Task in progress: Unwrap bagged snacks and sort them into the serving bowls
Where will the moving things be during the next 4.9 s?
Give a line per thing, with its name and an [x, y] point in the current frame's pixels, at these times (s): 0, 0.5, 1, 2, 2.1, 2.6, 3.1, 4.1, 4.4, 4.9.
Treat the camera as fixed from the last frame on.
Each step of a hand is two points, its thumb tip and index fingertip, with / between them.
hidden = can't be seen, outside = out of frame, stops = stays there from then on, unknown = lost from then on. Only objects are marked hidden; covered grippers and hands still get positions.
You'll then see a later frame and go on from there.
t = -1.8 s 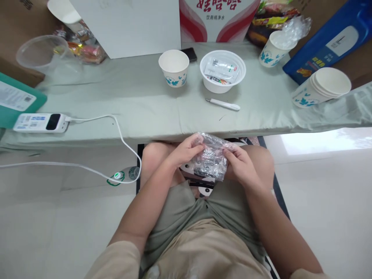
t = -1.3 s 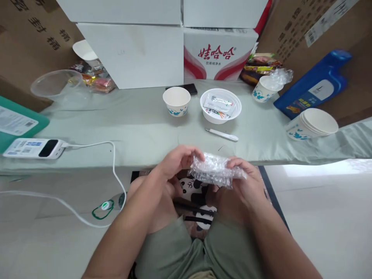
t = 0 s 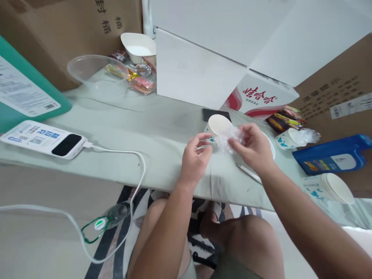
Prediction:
pink snack packets: [142, 84] [142, 84] [139, 84] [220, 151] [216, 152] [226, 156] [232, 157] [239, 161] [230, 161] [228, 151]
clear plastic wrap: [142, 84] [142, 84] [139, 84] [221, 148] [216, 150] [226, 155] [233, 156] [239, 160] [231, 159] [229, 150]
white utility knife: [250, 174] [250, 174] [250, 174] [250, 174] [250, 174] [252, 167] [252, 166] [263, 173] [258, 172] [245, 175]
left hand: [210, 145]/[210, 139] [177, 135]/[174, 136] [161, 135]/[158, 138] [227, 151]/[214, 140] [228, 151]/[212, 140] [245, 159]/[222, 146] [245, 166]/[230, 152] [253, 165]/[238, 155] [239, 164]/[231, 152] [242, 155]/[226, 146]
right hand: [229, 139]/[233, 132] [222, 129]/[214, 125] [146, 103]/[131, 88] [236, 169]/[231, 168] [247, 172]/[243, 170] [254, 172]/[249, 169] [256, 169]/[244, 167] [257, 171]/[251, 169] [262, 171]/[251, 172] [249, 179]/[245, 188]

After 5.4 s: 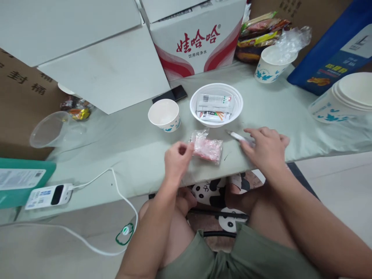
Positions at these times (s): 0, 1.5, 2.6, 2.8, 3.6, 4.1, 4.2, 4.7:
pink snack packets: [208, 150] [200, 151] [201, 155] [203, 155] [229, 94] [215, 109] stops
clear plastic wrap: [205, 146] [199, 151] [189, 166] [187, 173] [194, 171] [188, 163] [186, 164] [200, 166]
white utility knife: [241, 139] [245, 152] stops
left hand: [192, 143]/[187, 148] [184, 161]/[184, 166] [165, 141]/[167, 149] [160, 141]/[161, 148] [155, 145]/[155, 150] [146, 145]/[147, 152] [145, 145]/[147, 154] [164, 145]/[164, 151]
right hand: [242, 140]/[242, 134] [216, 162]/[213, 165] [199, 164]/[192, 145] [200, 163]/[198, 152] [215, 115]/[221, 98] [210, 159]/[217, 134] [209, 155]/[214, 142] [229, 140]/[234, 136]

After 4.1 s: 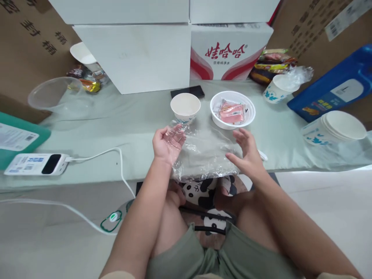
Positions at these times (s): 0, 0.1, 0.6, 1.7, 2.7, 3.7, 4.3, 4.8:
clear plastic wrap: [203, 153] [201, 153] [212, 158] [214, 159] [210, 154] [218, 152] [215, 153] [214, 155]
left hand: [168, 128]/[167, 135] [169, 128]/[167, 136] [181, 133]/[180, 139] [188, 125]/[185, 129] [185, 122]/[184, 128] [185, 135]/[180, 133] [186, 123]/[186, 126] [200, 149]/[201, 140]
right hand: [224, 152]/[233, 133] [222, 149]/[227, 139] [243, 139]/[245, 137] [239, 145]/[238, 144] [240, 150]/[242, 146] [259, 138]/[257, 139] [242, 149]/[238, 161] [234, 157]/[230, 160]

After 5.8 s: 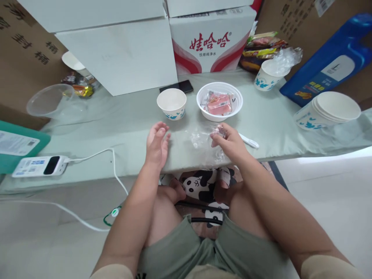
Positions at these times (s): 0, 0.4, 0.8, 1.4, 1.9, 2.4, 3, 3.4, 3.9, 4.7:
clear plastic wrap: [210, 146] [206, 144] [208, 150] [204, 140] [203, 147] [200, 137] [194, 133] [172, 99] hidden hidden
left hand: [166, 128]/[168, 126] [189, 151]/[188, 120] [199, 138]/[201, 141] [202, 143]/[200, 140] [192, 144]/[195, 139] [191, 138]/[191, 128] [186, 136]/[185, 131] [151, 116]/[154, 123] [125, 121]/[126, 125] unknown
right hand: [207, 136]/[213, 137] [212, 139]/[219, 127] [210, 142]/[216, 118] [206, 139]/[212, 125] [213, 138]/[211, 136] [203, 139]/[206, 131] [189, 135]/[194, 131] [175, 101]/[169, 99] [136, 112]/[135, 112] [80, 102]/[92, 105]

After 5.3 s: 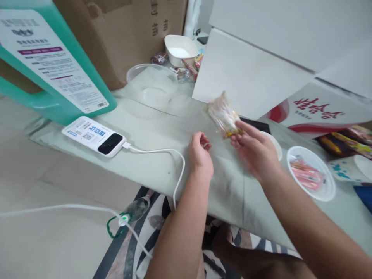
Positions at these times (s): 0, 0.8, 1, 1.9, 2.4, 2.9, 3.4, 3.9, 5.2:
white utility knife: hidden [321, 215] [356, 230] [330, 216] [322, 220] [329, 222] outside stops
yellow snack packets: [224, 117] [288, 198] [294, 218] [293, 197] [293, 194] [278, 191] [289, 205] [286, 206] [274, 197]
clear plastic wrap: [223, 115] [282, 195] [287, 215] [287, 198] [285, 191] [269, 185] [272, 185] [261, 183] [247, 193]
left hand: [203, 133]/[204, 136] [310, 217]/[294, 186] [309, 232]/[301, 207] [315, 202]/[292, 191] [312, 198]/[288, 186] [281, 186]/[276, 169] [295, 188]/[284, 187] [261, 169]/[256, 169] [267, 191]/[262, 184]
right hand: [235, 136]/[229, 123] [322, 221]/[316, 216] [338, 227]/[338, 225] [322, 218]/[310, 214] [310, 219]/[296, 219] [320, 221]/[314, 216] [296, 220]/[295, 198] [308, 220]/[297, 211] [284, 212]/[283, 189]

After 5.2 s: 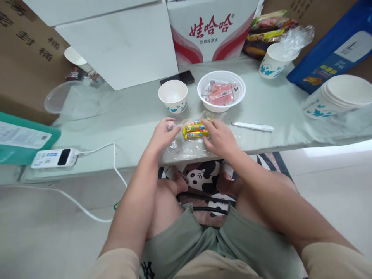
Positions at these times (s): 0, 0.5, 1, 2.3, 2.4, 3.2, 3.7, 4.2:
yellow snack packets: [196, 130] [201, 127] [218, 121] [221, 93] stops
clear plastic wrap: [187, 139] [183, 135] [180, 135] [185, 132] [186, 133] [203, 137] [206, 141] [216, 141]
left hand: [181, 129]/[179, 127] [172, 118]/[186, 118] [171, 132]/[169, 124] [167, 129]/[173, 119] [167, 132]/[174, 120] [174, 114]/[167, 120] [167, 106]/[165, 115] [169, 111]/[168, 117]
right hand: [205, 137]/[201, 121] [198, 136]/[196, 117] [207, 132]/[209, 121] [214, 109]/[218, 89] [210, 124]/[219, 101] [244, 106]/[250, 108] [244, 108]/[234, 115] [239, 118]/[243, 119]

